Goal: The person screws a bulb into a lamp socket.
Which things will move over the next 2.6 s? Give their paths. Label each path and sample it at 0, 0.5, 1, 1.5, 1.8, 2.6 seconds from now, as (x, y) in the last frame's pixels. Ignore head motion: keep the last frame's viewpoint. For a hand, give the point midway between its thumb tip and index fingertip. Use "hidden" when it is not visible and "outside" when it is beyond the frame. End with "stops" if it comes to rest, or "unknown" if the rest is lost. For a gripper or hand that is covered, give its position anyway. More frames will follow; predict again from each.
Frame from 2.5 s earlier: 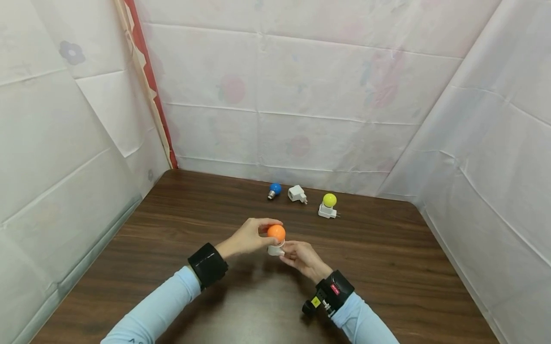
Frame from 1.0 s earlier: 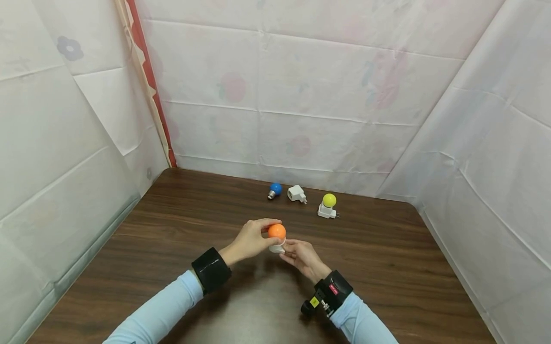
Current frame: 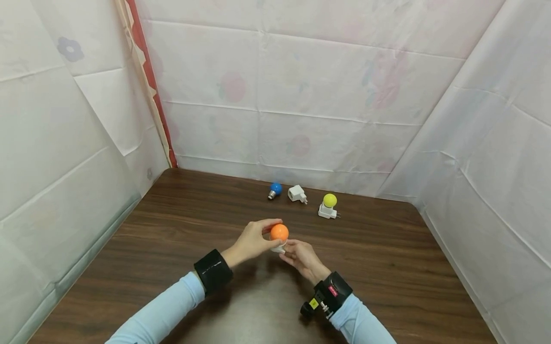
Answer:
orange light bulb: (280, 232) (278, 234) (278, 237) (277, 239) (283, 237) (280, 247)
left hand: (275, 233) (274, 234) (275, 238) (273, 241) (274, 239) (269, 251)
right hand: (273, 244) (273, 245) (273, 250) (273, 252) (275, 249) (277, 258)

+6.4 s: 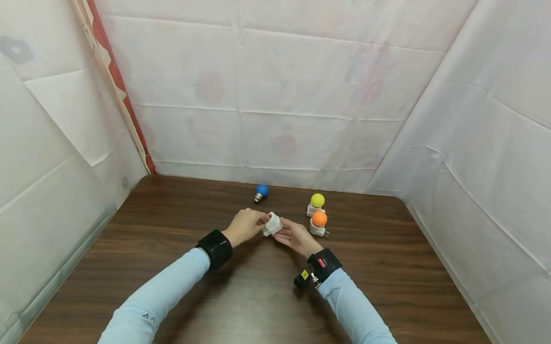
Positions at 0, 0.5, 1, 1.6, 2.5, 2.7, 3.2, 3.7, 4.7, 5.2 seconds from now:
white plug-in lamp socket: (273, 225) (271, 230) (268, 230) (269, 236) (264, 230) (266, 233) (263, 251) (263, 240) stops
left hand: (260, 224) (260, 230) (260, 230) (262, 236) (259, 230) (258, 233) (257, 251) (257, 240) stops
right hand: (272, 221) (267, 226) (264, 228) (264, 232) (259, 230) (262, 230) (259, 244) (261, 237) (262, 245) (263, 244)

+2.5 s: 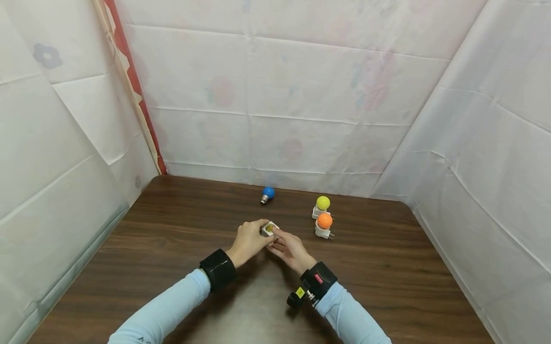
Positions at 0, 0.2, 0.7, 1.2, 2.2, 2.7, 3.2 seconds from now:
white plug-in lamp socket: (270, 230) (272, 233) (269, 250) (269, 240) (268, 244) (269, 243) (280, 238)
left hand: (265, 230) (265, 232) (263, 250) (263, 239) (262, 241) (263, 242) (265, 195)
right hand: (265, 230) (269, 230) (265, 244) (267, 236) (268, 244) (269, 244) (280, 241)

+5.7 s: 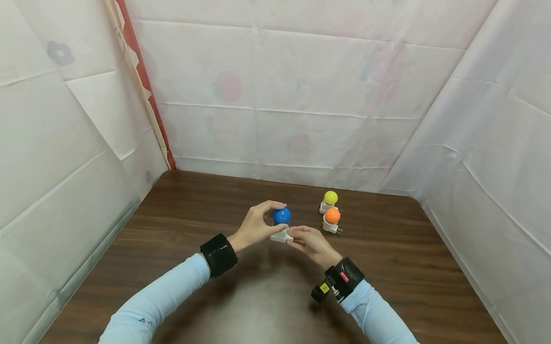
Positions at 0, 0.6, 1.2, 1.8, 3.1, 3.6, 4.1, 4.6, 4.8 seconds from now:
blue light bulb: (282, 217) (279, 218) (280, 220) (280, 222) (279, 225) (279, 223) (276, 222) (275, 227) (275, 228)
left hand: (279, 218) (276, 218) (275, 219) (274, 221) (274, 224) (275, 221) (271, 221) (271, 226) (271, 227)

